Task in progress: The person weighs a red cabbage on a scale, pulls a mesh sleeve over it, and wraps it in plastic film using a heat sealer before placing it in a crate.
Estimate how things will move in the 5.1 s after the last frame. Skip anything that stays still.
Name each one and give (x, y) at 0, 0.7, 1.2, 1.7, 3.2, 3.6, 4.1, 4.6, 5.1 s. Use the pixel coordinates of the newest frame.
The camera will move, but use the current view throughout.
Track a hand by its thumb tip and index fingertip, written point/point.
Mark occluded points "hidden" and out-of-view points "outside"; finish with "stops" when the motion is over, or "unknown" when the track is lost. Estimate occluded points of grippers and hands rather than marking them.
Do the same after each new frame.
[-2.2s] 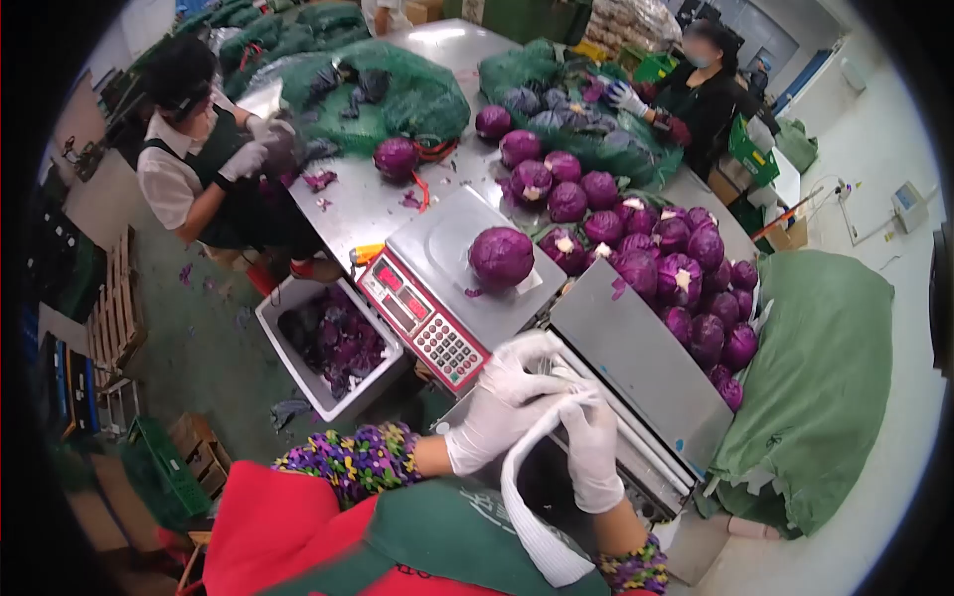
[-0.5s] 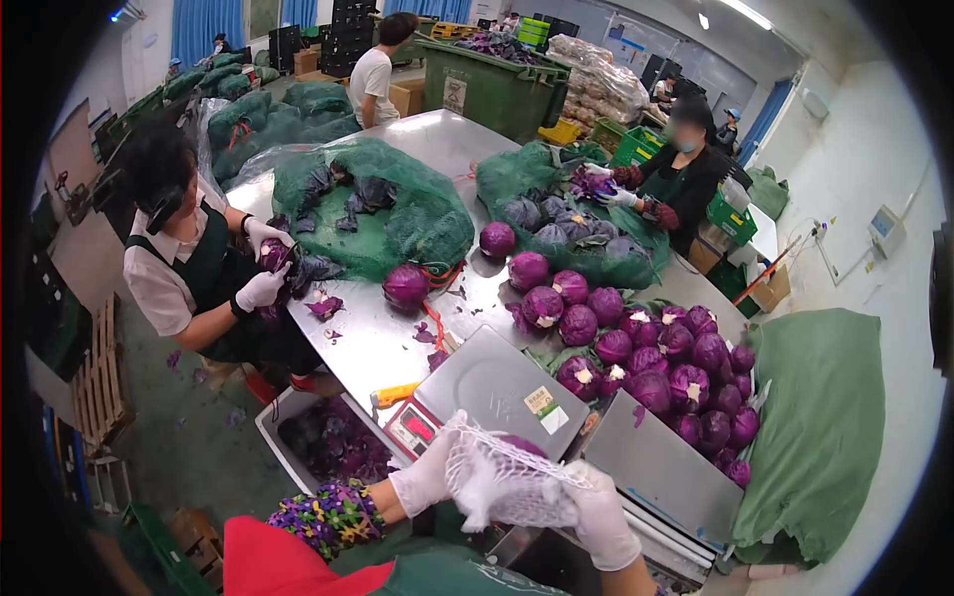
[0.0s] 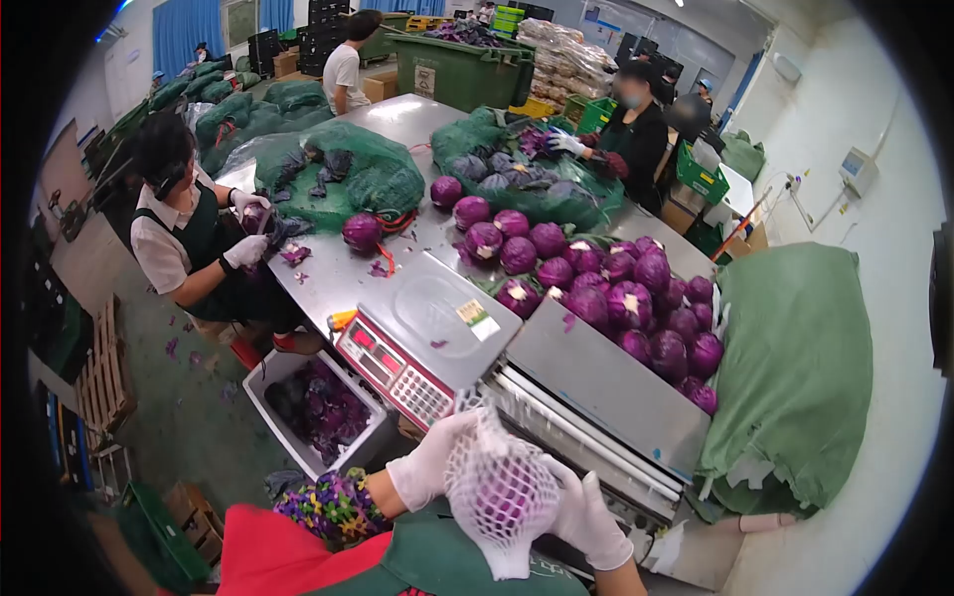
red cabbage: (504, 492) (638, 400) (635, 406) (635, 406) (574, 521) (536, 564) (531, 588) (514, 590) outside
white foam mesh sleeve: (502, 492) (634, 404) (635, 411) (635, 411) (574, 521) (535, 565) (531, 587) (516, 589) outside
clear plastic film sheet: hidden hidden hidden (613, 446) (541, 494) (526, 561) (538, 582) (527, 591) outside
left hand: (484, 419)/(499, 430) (641, 368)/(640, 362) (594, 386)/(607, 369) (552, 413)/(561, 417) (520, 470)/(515, 485) (471, 523)/(468, 541) (543, 571)/(555, 566) (563, 559)/(568, 548) outside
right hand: (573, 475)/(536, 459) (666, 391)/(662, 383) (673, 435)/(680, 412) (662, 482)/(664, 482) (622, 557)/(605, 559) (592, 585)/outside (571, 563)/(578, 570) (527, 561)/(525, 555) outside

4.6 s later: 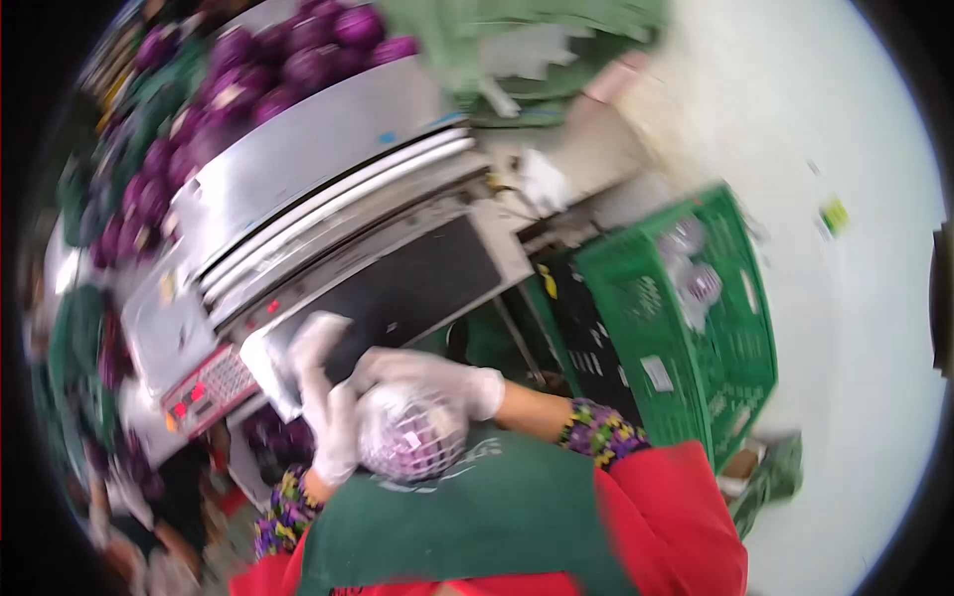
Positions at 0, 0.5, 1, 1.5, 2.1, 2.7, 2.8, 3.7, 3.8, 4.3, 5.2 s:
red cabbage: (411, 432) (644, 342) (685, 278) hidden hidden hidden hidden hidden hidden hidden hidden
white foam mesh sleeve: (411, 429) (640, 341) (686, 278) hidden hidden hidden hidden hidden hidden hidden hidden
clear plastic film sheet: (411, 428) (652, 342) (686, 277) hidden hidden hidden hidden hidden hidden hidden hidden
red cabbage: hidden hidden hidden outside outside (323, 10) (307, 69) (291, 135) (291, 135) (291, 135) (257, 239)
white foam mesh sleeve: hidden hidden hidden hidden hidden (521, 51) (521, 45) (382, 333) (269, 357) (318, 172) (229, 256)
left hand: (359, 388)/(377, 349) (597, 320)/(593, 299) (528, 298)/(533, 299) (279, 170)/(269, 137) (358, 2)/outside (327, 51)/outside (314, 118)/(305, 39) (328, 224)/(324, 211) (327, 222)/(315, 200) (322, 243)/(340, 234) (216, 237)/(275, 222)
right hand: (382, 395)/(376, 389) (676, 334)/(657, 299) (678, 281)/(695, 275) (711, 225)/(715, 215) (492, 85)/(483, 77) (545, 89)/(547, 86) (550, 92)/(553, 100) (332, 222)/(319, 187) (319, 218)/(306, 188) (381, 124)/(373, 138) (311, 160)/(309, 190)

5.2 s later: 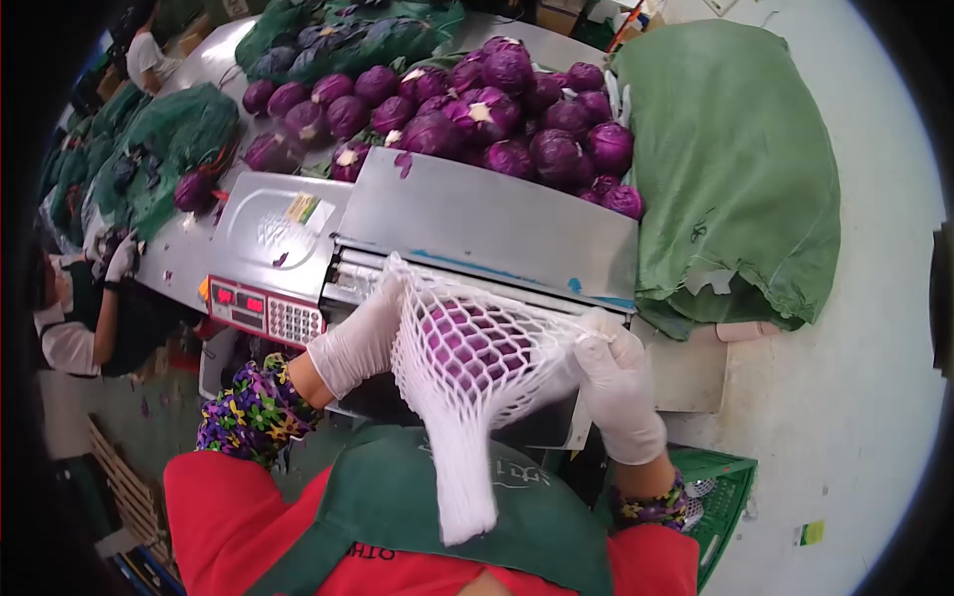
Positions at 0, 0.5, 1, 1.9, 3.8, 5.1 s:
red cabbage: (474, 343) (473, 419) (519, 232) (500, 224) (483, 404) (435, 496)
white foam mesh sleeve: (470, 372) (467, 419) (518, 239) (496, 230) (483, 404) (435, 494)
clear plastic film sheet: hidden hidden hidden (477, 312) (446, 394) (420, 488)
left hand: (410, 262)/(465, 297) (392, 298)/(441, 278) (491, 190)/(501, 181) (344, 291)/(348, 297) (427, 427)/(420, 411) (436, 413)/(458, 412)
right hand: (569, 341)/(547, 355) (545, 355)/(493, 350) (564, 217)/(554, 209) (596, 336)/(595, 337) (514, 445)/(497, 432) (433, 449)/(414, 446)

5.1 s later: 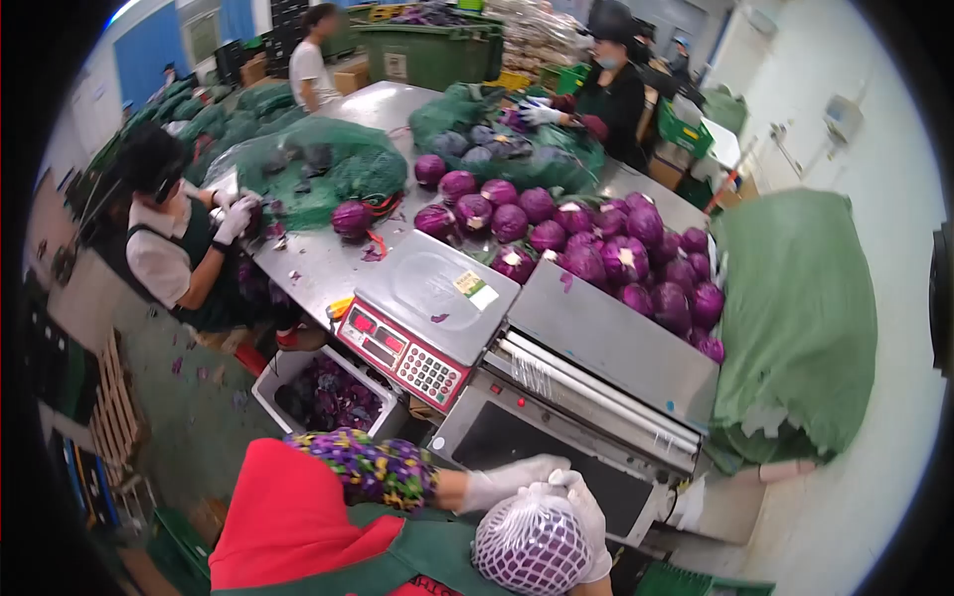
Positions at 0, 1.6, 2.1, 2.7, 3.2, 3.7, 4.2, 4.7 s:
red cabbage: (352, 219) (352, 219) (357, 220) (364, 222) (450, 286) (475, 288) stops
white foam mesh sleeve: hidden hidden hidden hidden hidden hidden (757, 455) (610, 397)

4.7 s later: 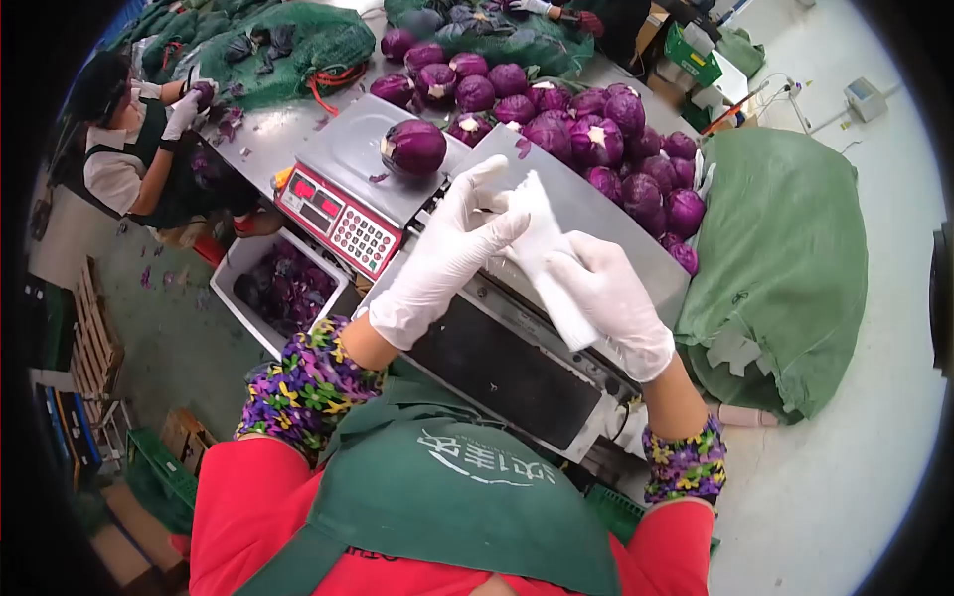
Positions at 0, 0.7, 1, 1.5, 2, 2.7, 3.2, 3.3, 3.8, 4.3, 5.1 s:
white foam mesh sleeve: (546, 261) (512, 271) (493, 312) hidden hidden hidden hidden hidden hidden hidden hidden
crumpled white foam scraps: (644, 426) (644, 426) (644, 426) (644, 426) (674, 390) hidden hidden hidden hidden hidden hidden
white foam mesh sleeve: hidden hidden hidden hidden hidden hidden (726, 341) (728, 346) (707, 347) (631, 418) (452, 177)
left hand: (522, 214)/(510, 186) (496, 215)/(504, 215) (508, 261)/(514, 249) (253, 304)/(249, 296) (508, 359)/(491, 318) (274, 162)/(245, 141) (362, 206)/(367, 193) (378, 219)/(386, 208) (416, 270)/(427, 267) (626, 338)/(628, 322) (385, 156)/(401, 176)
right hand: (554, 260)/(553, 264) (539, 226)/(516, 222) (536, 271)/(545, 245) (681, 416)/(681, 413) (664, 372)/(657, 361) (719, 311)/(729, 307) (724, 347)/(726, 346) (723, 356)/(725, 355) (708, 357)/(710, 355) (659, 444)/(647, 436) (460, 167)/(455, 173)

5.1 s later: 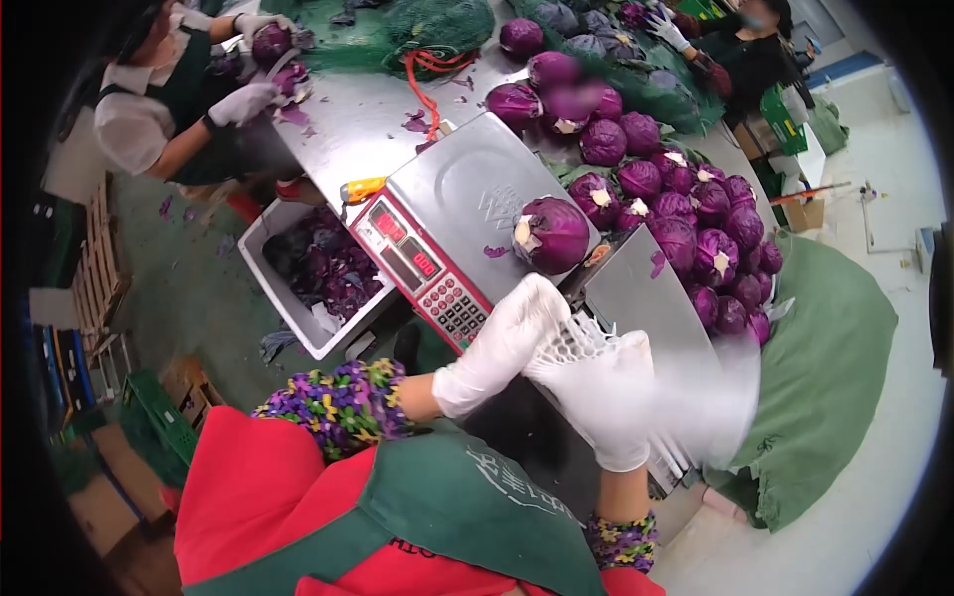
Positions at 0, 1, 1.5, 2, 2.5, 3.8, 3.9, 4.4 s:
red cabbage: (552, 235) (504, 321) (580, 502) (705, 442) (696, 396) (703, 358) (692, 351) (607, 476)
white foam mesh sleeve: (626, 372) (483, 326) (567, 508) (695, 455) (687, 413) (699, 356) (692, 350) (609, 477)
clear plastic film sheet: hidden hidden hidden hidden hidden (699, 380) (678, 371) (614, 449)
left hand: (555, 307)/(560, 326) (469, 243)/(532, 302) (587, 436)/(596, 439) (736, 426)/(738, 417) (724, 370)/(719, 371) (668, 367)/(716, 307) (671, 370)/(709, 318) (640, 427)/(599, 454)
right hand: (626, 338)/(617, 340) (575, 310)/(560, 312) (637, 489)/(604, 460) (743, 419)/(745, 387) (727, 383)/(720, 368) (738, 354)/(750, 337) (693, 348)/(715, 320) (610, 522)/(609, 473)

